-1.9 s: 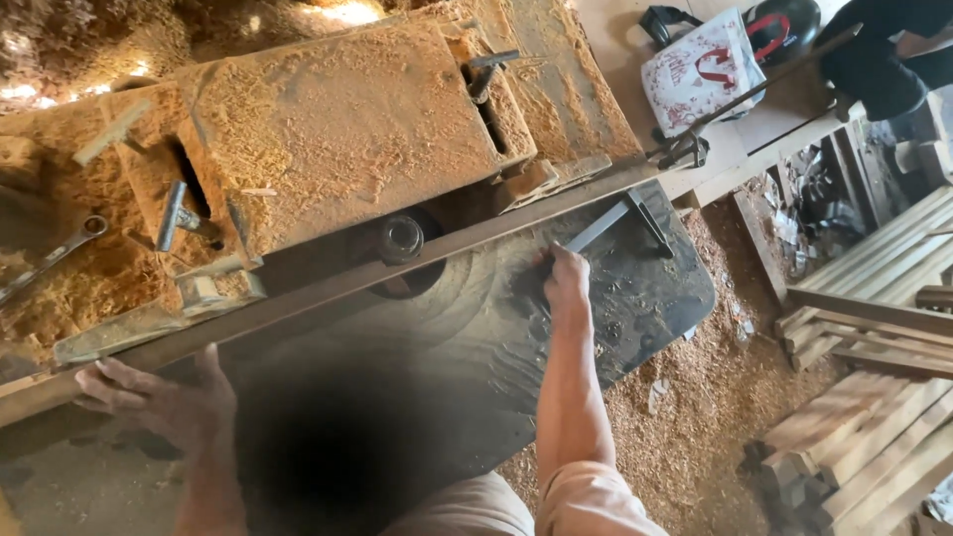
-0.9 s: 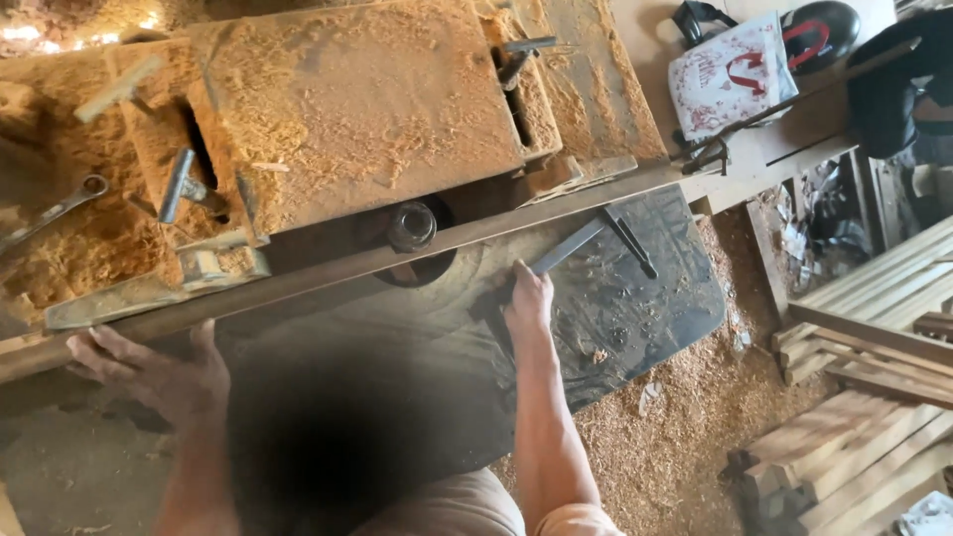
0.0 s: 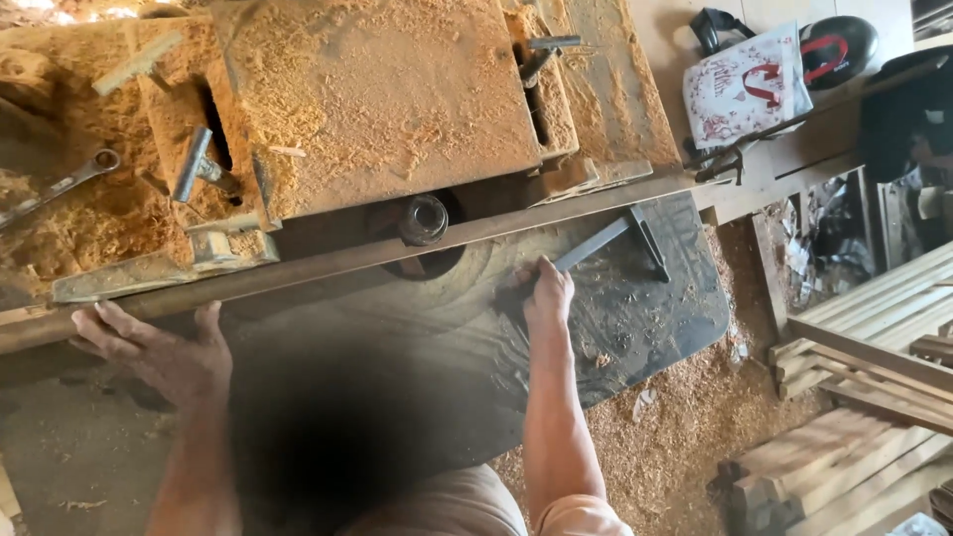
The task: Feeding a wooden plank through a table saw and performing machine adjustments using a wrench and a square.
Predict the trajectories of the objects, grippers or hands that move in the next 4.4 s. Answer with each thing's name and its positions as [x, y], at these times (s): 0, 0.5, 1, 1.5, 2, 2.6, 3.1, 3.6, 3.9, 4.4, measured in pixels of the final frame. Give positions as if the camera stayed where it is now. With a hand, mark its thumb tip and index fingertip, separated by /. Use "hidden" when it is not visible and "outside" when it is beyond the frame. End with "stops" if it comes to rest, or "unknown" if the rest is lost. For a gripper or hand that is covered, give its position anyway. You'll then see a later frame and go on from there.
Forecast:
black metal F-clamp: [587, 247] [596, 278] [572, 283] stops
long wooden plank: [335, 262] [331, 264] [349, 261] [343, 260] [336, 264] [327, 263] [315, 264] [305, 263] stops
right hand: [539, 258]/[541, 262] [544, 278]/[547, 288] [710, 213]/[723, 218] [744, 161]/[746, 165] [754, 153]/[784, 162] [605, 214]/[603, 208] [394, 212]/[437, 201] [401, 226]/[422, 213] [403, 237]/[412, 199] [414, 238]/[404, 208]

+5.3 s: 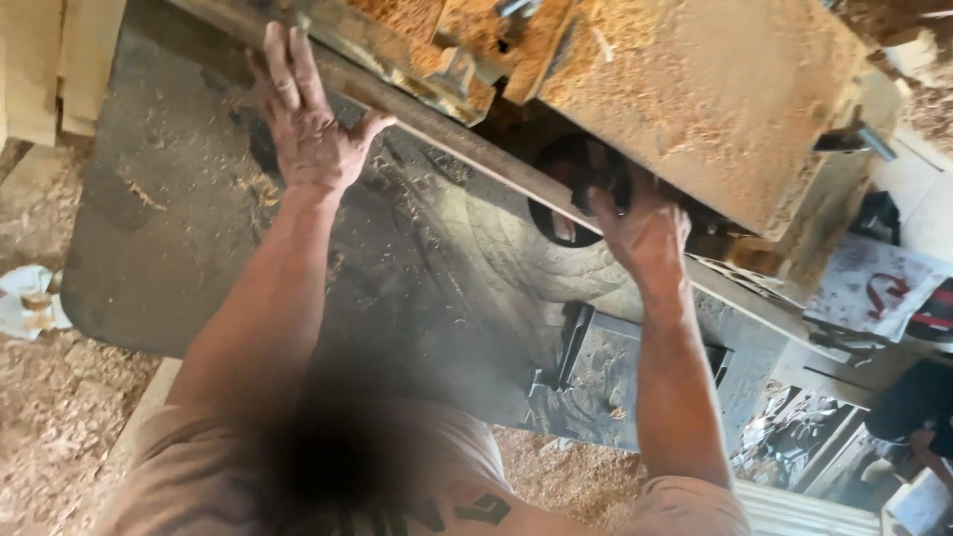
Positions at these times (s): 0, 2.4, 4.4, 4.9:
long wooden plank: [469, 146] [518, 178] [507, 166] [499, 168]
left hand: [391, 122]/[293, 37] [388, 172]/[352, 144] unknown
right hand: [594, 194]/[631, 158] [594, 200]/[610, 167] [615, 240]/[649, 234] [715, 329]/[717, 331]

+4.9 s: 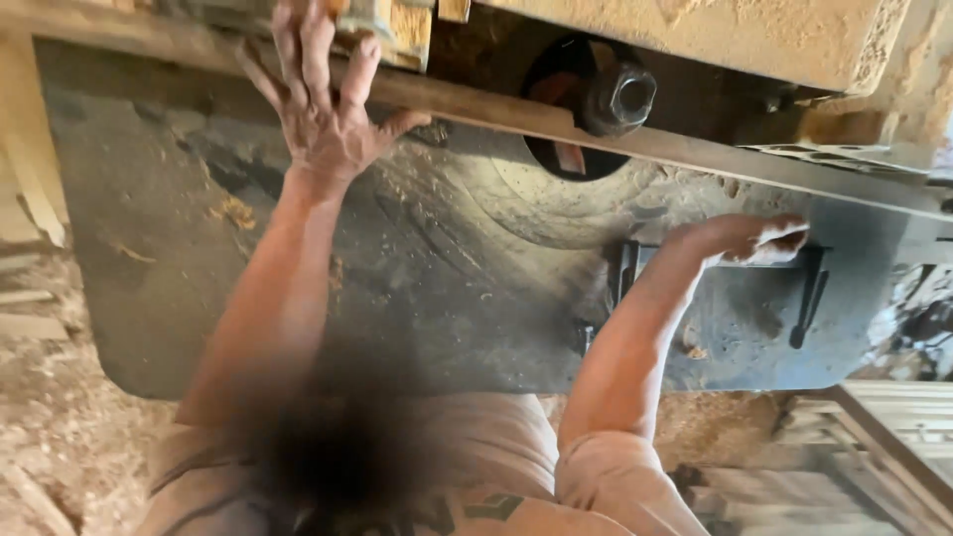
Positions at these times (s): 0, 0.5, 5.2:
right hand: [799, 226]/[804, 227] [778, 193]/[774, 188] [572, 118]/[594, 74]

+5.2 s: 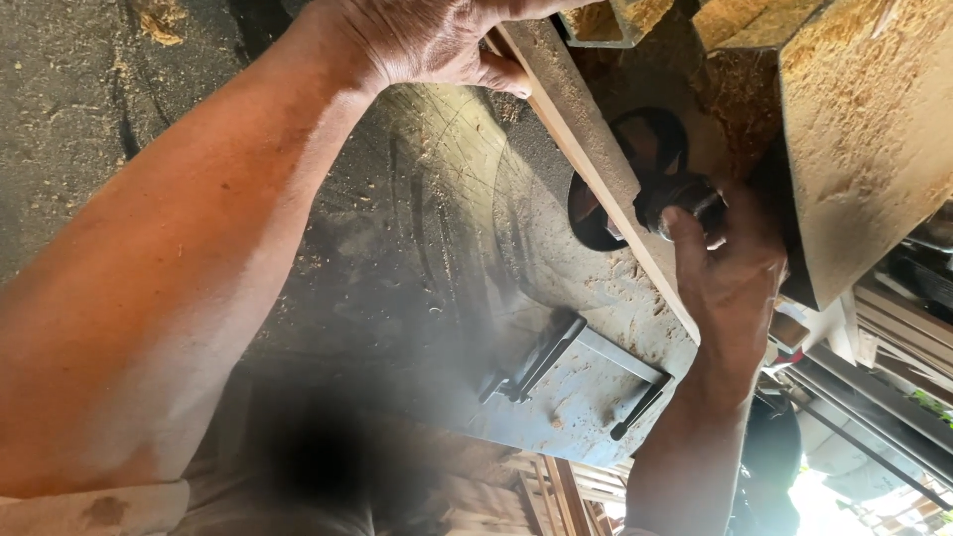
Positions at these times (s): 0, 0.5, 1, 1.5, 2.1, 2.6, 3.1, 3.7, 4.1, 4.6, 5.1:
black metal F-clamp: [618, 353] [618, 353] [618, 353] [618, 353] [618, 353] [618, 353] [618, 353] [612, 368] [565, 345] [379, 322] [388, 296]
long wooden plank: hidden hidden [544, 93] [529, 83] [538, 74] [526, 31] [529, 51] [589, 22] stops
right hand: [671, 208]/[706, 181] [666, 215]/[702, 176] [650, 225]/[749, 185] [649, 246]/[687, 237] [629, 244]/[683, 233] [633, 257]/[694, 257] [548, 424]/[581, 420] [583, 434]/[593, 433] [545, 346]/[577, 347] [312, 351]/[348, 331] [319, 315]/[348, 292]

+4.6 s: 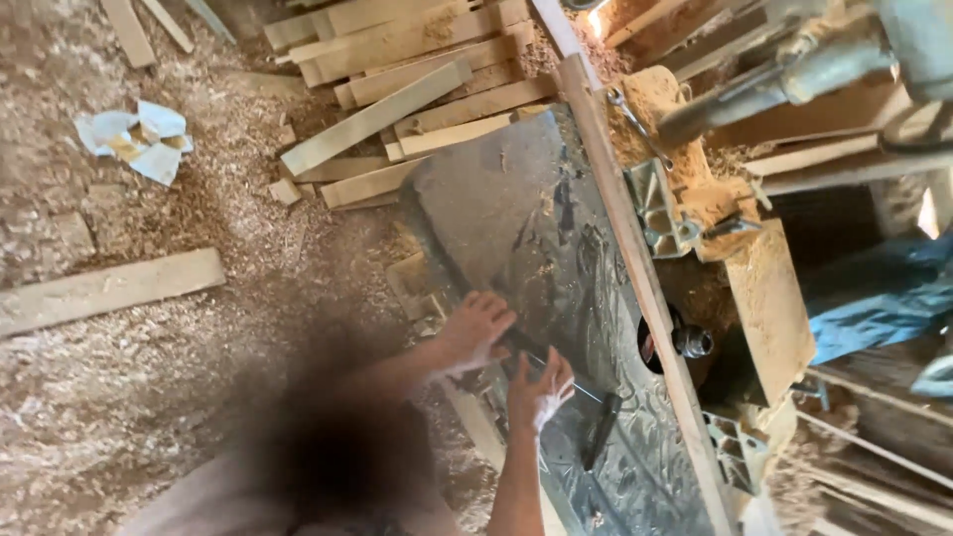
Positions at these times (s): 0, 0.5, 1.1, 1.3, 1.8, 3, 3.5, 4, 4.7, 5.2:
black metal F-clamp: [548, 365] [542, 358] [553, 336] stops
long wooden plank: [640, 275] [640, 275] [640, 275] [640, 275] [658, 286] [638, 271] [631, 257] [625, 254] [619, 251] [636, 281]
left hand: [506, 348]/[514, 318] [283, 293]/[263, 273] [337, 175]/[325, 175] [427, 98]/[422, 102] [542, 89]/[537, 99] [558, 82]/[552, 95] [561, 87]/[558, 92] [567, 95]/[567, 96] [569, 115]/[573, 115] [545, 99]/[543, 101]
right hand: [527, 356]/[553, 348] [536, 339]/[553, 333] [605, 138]/[625, 126] [596, 122]/[620, 101] [583, 131]/[602, 118] [614, 98]/[610, 118] [608, 69]/[603, 76] [601, 82]/[607, 85] [603, 90]/[613, 88] [628, 112]/[649, 104]

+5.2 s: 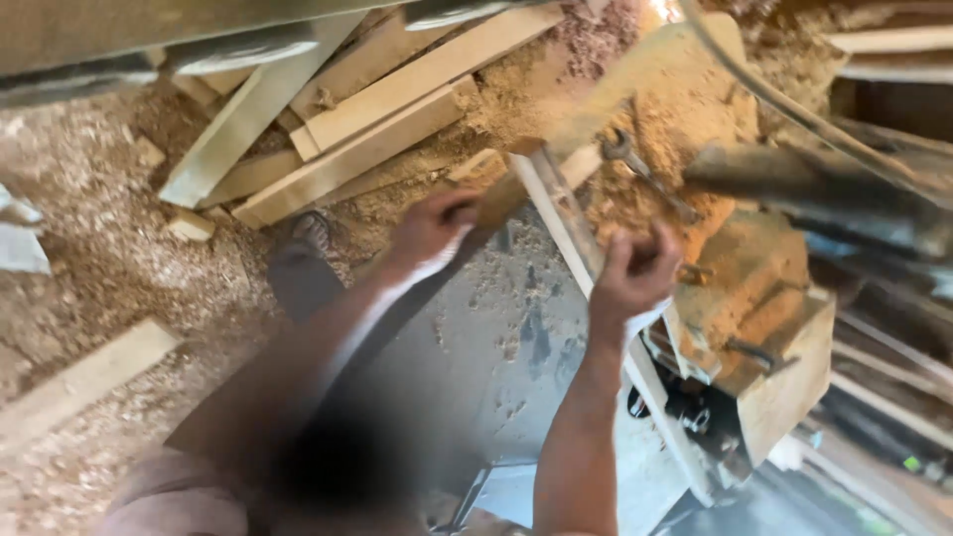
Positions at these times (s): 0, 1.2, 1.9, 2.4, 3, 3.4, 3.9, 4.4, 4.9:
black metal F-clamp: [509, 465] outside [658, 488] [773, 431] [769, 332] [775, 319] [790, 277] [701, 284] [633, 262]
left hand: [482, 218]/[480, 206] [480, 439]/[497, 404] outside [805, 396]/[729, 420] [724, 330]/[742, 285] [720, 321]/[743, 274] [742, 283]/[754, 228] [737, 298]/[729, 231] [642, 287]/[655, 285]
right hand: [613, 235]/[647, 227] [546, 533]/outside outside outside [757, 484]/[786, 483] [775, 466]/[785, 486] [830, 435]/[806, 441] [612, 447]/[649, 432] [581, 433]/[567, 418]

